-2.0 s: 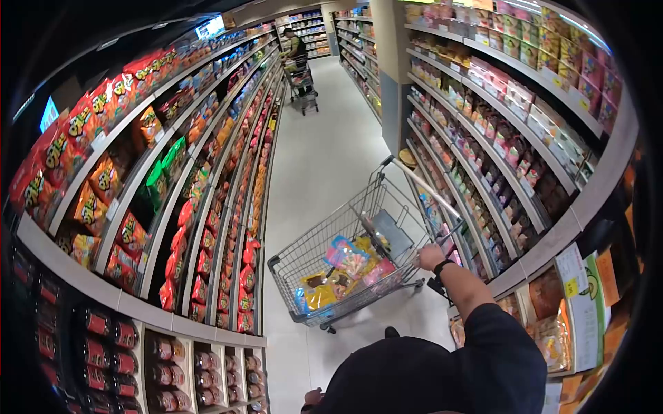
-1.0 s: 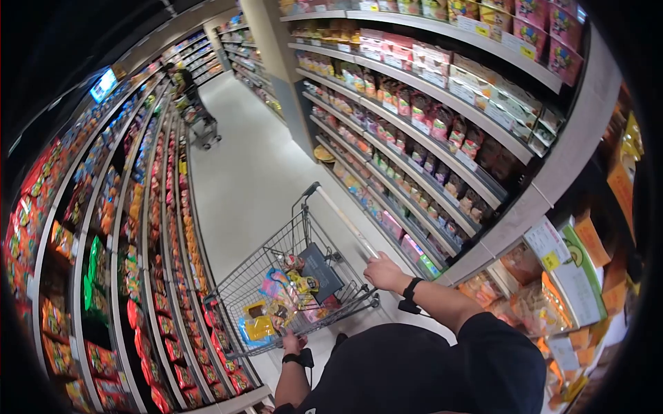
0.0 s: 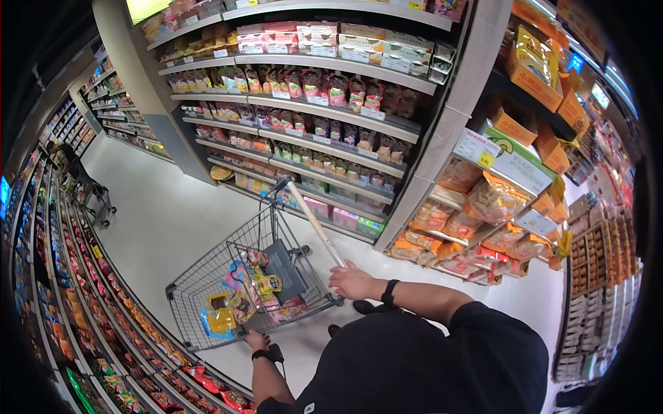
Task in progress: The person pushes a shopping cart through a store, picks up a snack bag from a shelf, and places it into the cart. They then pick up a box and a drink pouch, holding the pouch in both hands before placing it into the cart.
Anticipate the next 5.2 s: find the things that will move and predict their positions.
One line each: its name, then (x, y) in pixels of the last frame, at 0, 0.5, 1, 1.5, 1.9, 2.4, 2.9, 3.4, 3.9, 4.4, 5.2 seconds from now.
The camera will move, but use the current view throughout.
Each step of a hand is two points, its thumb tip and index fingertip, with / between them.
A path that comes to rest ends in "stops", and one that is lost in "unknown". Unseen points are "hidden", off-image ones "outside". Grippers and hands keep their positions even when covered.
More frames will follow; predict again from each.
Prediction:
metal wire shopping cart: (254, 277) (252, 259) (245, 241) (241, 214) (235, 197) (226, 189) (216, 178) (209, 171) (198, 166) (176, 166) (153, 169)
left hand: (248, 328)/(259, 332) (261, 296)/(241, 294) (309, 279)/(299, 274) (285, 263)/(285, 271) (264, 255)/(259, 259) (237, 244)/(225, 252) (219, 229)/(210, 238) (209, 217)/(203, 227) (195, 211)/(190, 220) (175, 204)/(170, 212) (152, 201)/(149, 209)
right hand: (339, 291)/(335, 287) (327, 291)/(327, 286) (311, 262)/(305, 256) (296, 208)/(305, 208) (285, 203)/(293, 203) (270, 196)/(279, 197) (253, 187)/(263, 188) (242, 179)/(252, 179) (227, 173)/(238, 175) (204, 170)/(214, 170) (178, 170)/(188, 169)

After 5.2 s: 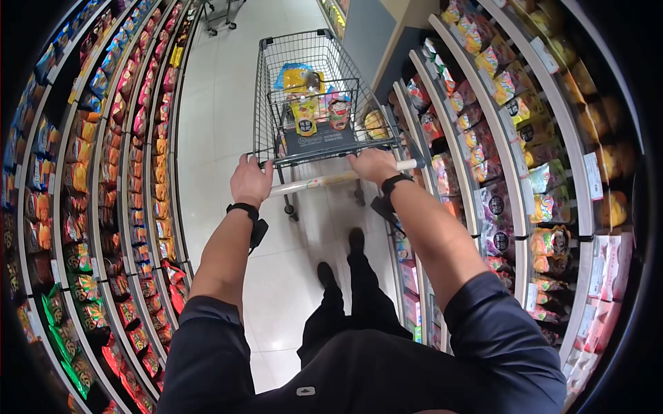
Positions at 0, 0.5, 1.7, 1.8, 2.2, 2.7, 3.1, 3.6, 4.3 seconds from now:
metal wire shopping cart: (314, 103) (308, 101) (309, 92) (312, 91) (314, 92) (320, 97) (325, 95) (325, 101) (321, 96)
left hand: (268, 163)/(255, 162) (267, 162)/(254, 163) (273, 142)/(266, 134) (276, 150)/(271, 137) (288, 166)/(286, 150) (306, 167)/(302, 161) (319, 166)/(311, 161) (324, 173)/(314, 166) (328, 172)/(315, 165)
right hand: (351, 156)/(365, 164) (351, 155)/(361, 161) (346, 126)/(345, 129) (358, 122)/(354, 125) (416, 217)/(417, 213) (472, 265)/(473, 261) (557, 264)/(567, 262) (556, 248)/(555, 255) (557, 254)/(557, 261)

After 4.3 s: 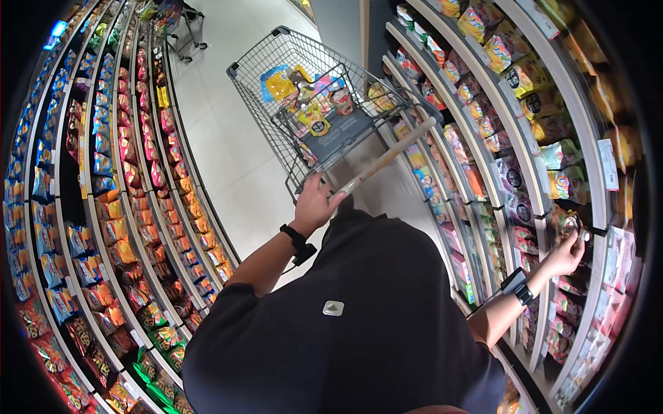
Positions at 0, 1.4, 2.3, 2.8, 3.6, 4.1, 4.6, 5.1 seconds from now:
metal wire shopping cart: (314, 107) (315, 106) (315, 106) (315, 106) (332, 105) (342, 108) (340, 105) (339, 110)
orange drink pouch with white cap: (565, 224) (446, 213) (347, 102) (340, 108) (354, 121) stops
left hand: (342, 196)/(329, 190) (424, 193)/(429, 175) (341, 92)/(341, 98) (327, 109)/(321, 108) (336, 167)/(326, 160) (358, 163)/(345, 158) (363, 159)/(341, 155) (365, 162)/(343, 157)
right hand: (576, 230)/(577, 235) (465, 209)/(466, 199) (410, 308)/(410, 308) (407, 302)/(410, 299) (422, 270)/(421, 267) (425, 283)/(422, 281) (457, 276)/(457, 274) unknown

